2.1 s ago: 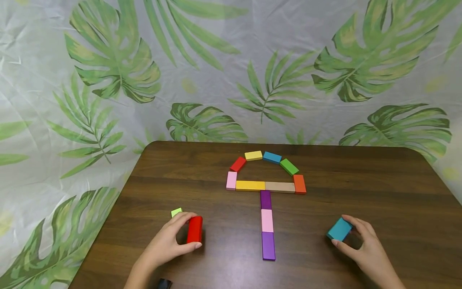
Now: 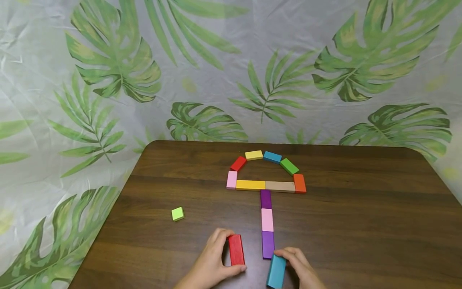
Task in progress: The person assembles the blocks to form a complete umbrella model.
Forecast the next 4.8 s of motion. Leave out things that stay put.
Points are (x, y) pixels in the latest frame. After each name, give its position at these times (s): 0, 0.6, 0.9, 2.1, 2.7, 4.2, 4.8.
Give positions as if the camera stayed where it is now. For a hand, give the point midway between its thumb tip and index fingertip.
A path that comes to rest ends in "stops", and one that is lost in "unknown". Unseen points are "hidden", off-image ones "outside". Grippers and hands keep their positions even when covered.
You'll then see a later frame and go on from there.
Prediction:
red rectangular block: (236, 250) (238, 254) (237, 255) (241, 261) (243, 263) (246, 267) (245, 266)
teal blue rectangular block: (276, 272) (272, 277) (270, 278) (266, 279) (264, 275) stops
left hand: (245, 249) (246, 253) (246, 254) (245, 257) (247, 259) stops
right hand: (276, 270) (270, 276) (268, 277) (266, 277) (268, 276) (269, 275) (268, 267)

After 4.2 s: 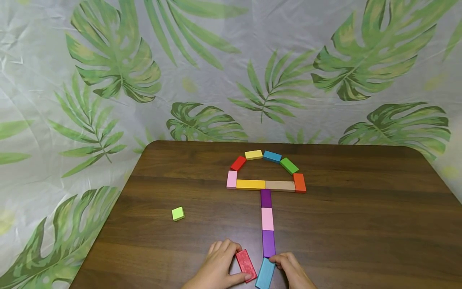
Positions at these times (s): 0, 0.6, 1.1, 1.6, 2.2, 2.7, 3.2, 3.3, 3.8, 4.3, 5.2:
small lime green cube: (178, 214) (178, 214) (178, 214) (178, 214) (178, 214) (178, 214) (178, 214) (179, 214) (179, 213) (187, 211) (217, 216)
left hand: (250, 262) (249, 260) (249, 258) (247, 254) (209, 219) (189, 210) (185, 211) (185, 212) (184, 212) (192, 211) (221, 215)
right hand: (269, 274) (268, 266) (263, 257) stops

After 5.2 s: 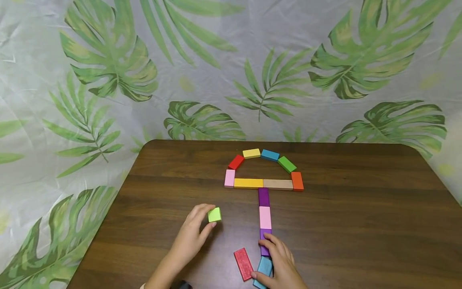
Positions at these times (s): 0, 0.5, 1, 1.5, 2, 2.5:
small lime green cube: (214, 215) (227, 223) (235, 232) (238, 238) stops
left hand: (219, 214) (232, 221) (240, 229) (243, 234) (244, 236) (245, 238)

